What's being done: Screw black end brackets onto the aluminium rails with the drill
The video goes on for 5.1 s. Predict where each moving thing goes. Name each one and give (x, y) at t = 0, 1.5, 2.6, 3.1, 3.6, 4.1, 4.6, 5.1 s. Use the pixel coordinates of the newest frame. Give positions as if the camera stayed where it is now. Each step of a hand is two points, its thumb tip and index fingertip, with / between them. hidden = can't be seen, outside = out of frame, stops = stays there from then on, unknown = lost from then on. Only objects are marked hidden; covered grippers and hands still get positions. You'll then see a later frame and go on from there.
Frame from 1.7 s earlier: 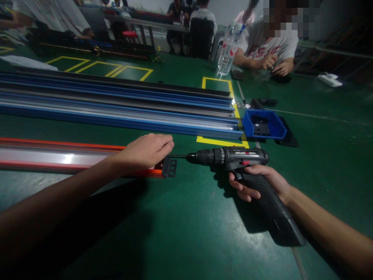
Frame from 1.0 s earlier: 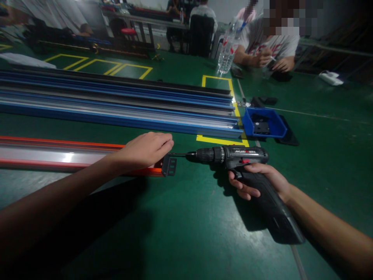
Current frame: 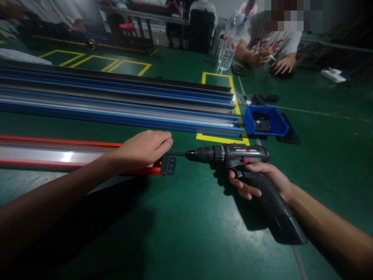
right hand: (246, 166)/(233, 176) (246, 167)/(230, 176) (244, 173)/(236, 182) stops

